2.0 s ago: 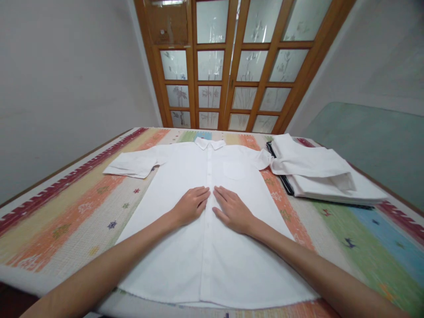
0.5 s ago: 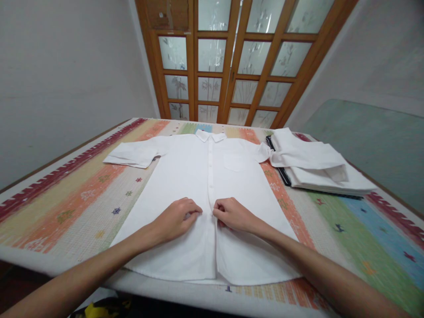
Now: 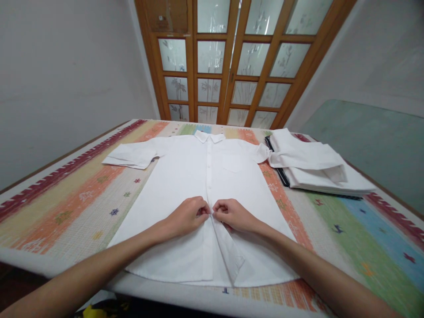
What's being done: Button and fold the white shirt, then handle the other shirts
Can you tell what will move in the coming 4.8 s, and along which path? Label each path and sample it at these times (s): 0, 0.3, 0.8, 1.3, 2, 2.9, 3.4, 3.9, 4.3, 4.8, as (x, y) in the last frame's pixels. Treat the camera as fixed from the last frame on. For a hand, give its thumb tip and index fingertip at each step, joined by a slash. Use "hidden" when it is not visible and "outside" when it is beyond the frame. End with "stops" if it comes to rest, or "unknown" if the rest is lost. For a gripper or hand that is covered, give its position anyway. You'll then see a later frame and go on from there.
left hand: (206, 215)/(210, 216) (207, 214)/(209, 216) (209, 215)/(206, 214) (213, 210)/(208, 218) (205, 215)/(206, 221) (205, 214)/(206, 219) (201, 213)/(201, 211) (197, 196)/(199, 185) (194, 179)/(191, 168) (177, 160)/(170, 154)
right hand: (216, 216)/(215, 218) (213, 214)/(211, 218) (215, 216)/(211, 218) (216, 217)/(217, 226) (218, 223)/(211, 227) (211, 218)/(210, 218) (215, 218)/(212, 216) (207, 215)/(209, 213) (207, 223)/(207, 222) (214, 242)/(204, 238)

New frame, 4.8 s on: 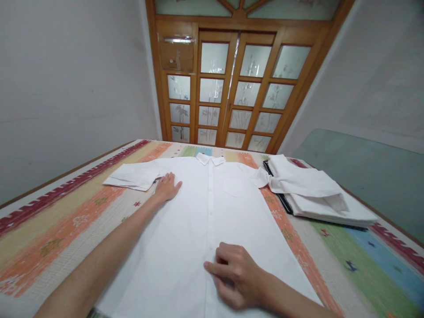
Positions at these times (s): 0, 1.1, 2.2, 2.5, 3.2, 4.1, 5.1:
white button-up shirt: (211, 216) (207, 212) (217, 208) (214, 208) (211, 207) stops
left hand: (180, 183)/(173, 176) (160, 179)/(156, 174) (237, 158)/(236, 157) (246, 163)/(246, 163) (192, 169)/(191, 165) (167, 178)/(166, 174) (175, 168)/(176, 164)
right hand: (219, 282)/(209, 276) (207, 183)/(211, 175) unknown

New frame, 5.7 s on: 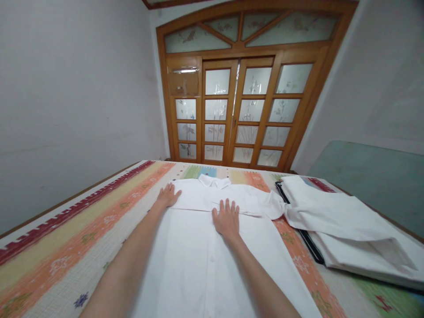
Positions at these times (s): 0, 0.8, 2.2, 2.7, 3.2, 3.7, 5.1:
left hand: (180, 191)/(173, 185) (163, 190)/(163, 193) unknown

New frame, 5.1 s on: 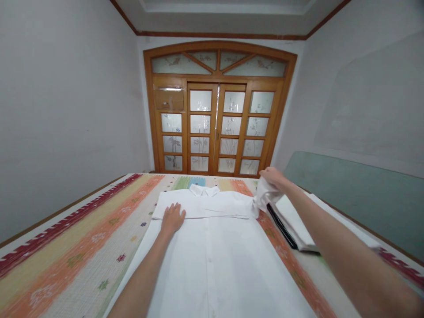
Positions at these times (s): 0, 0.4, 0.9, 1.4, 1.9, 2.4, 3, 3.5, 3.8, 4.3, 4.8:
left hand: (183, 211)/(180, 206) (188, 214)/(185, 199) (194, 222)/(191, 204) (199, 219)/(188, 194) (174, 201)/(176, 204) (166, 208)/(159, 199) (162, 208)/(161, 205) (176, 209)/(178, 202) (182, 212)/(179, 206) stops
right hand: (260, 172)/(261, 176) (201, 200)/(198, 203) (212, 218)/(201, 210) (206, 213)/(203, 212) (208, 215)/(204, 211) (222, 214)/(218, 206) (240, 216)/(241, 207) (232, 208)/(233, 202) (227, 206)/(232, 199) (229, 203)/(235, 197) unknown

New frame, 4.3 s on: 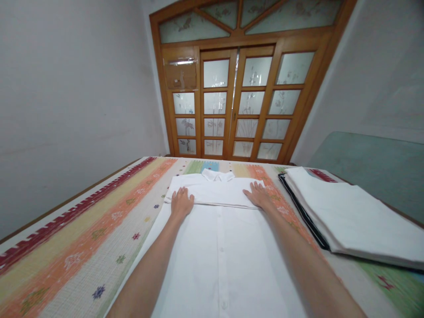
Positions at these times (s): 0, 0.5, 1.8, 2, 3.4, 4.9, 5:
white button-up shirt: (219, 231) (219, 231) (219, 231) (219, 231) (220, 234) (224, 239) (223, 239)
left hand: (191, 196)/(188, 190) (192, 196)/(188, 190) (190, 201)/(188, 194) (186, 209)/(183, 199) (172, 216)/(173, 209) (153, 230)/(152, 222) (157, 232)/(154, 218)

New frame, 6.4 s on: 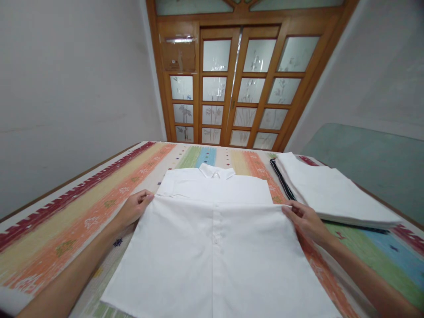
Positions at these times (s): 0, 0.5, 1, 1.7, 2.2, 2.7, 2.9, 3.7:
white button-up shirt: (217, 221) (216, 229) (217, 230) (216, 219) (215, 213) stops
left hand: (156, 196)/(153, 203) (159, 202)/(155, 205) (152, 208)/(145, 211) (148, 199)/(149, 193) (157, 200)/(155, 201) (157, 203)/(153, 207) (156, 204)/(155, 208) (152, 206)/(148, 213)
right hand: (281, 208)/(283, 215) (276, 216)/(282, 222) (285, 228)/(287, 222) (293, 216)/(288, 205) (279, 214)/(284, 219) (281, 215)/(290, 222) (280, 215)/(290, 222) (286, 228)/(301, 239)

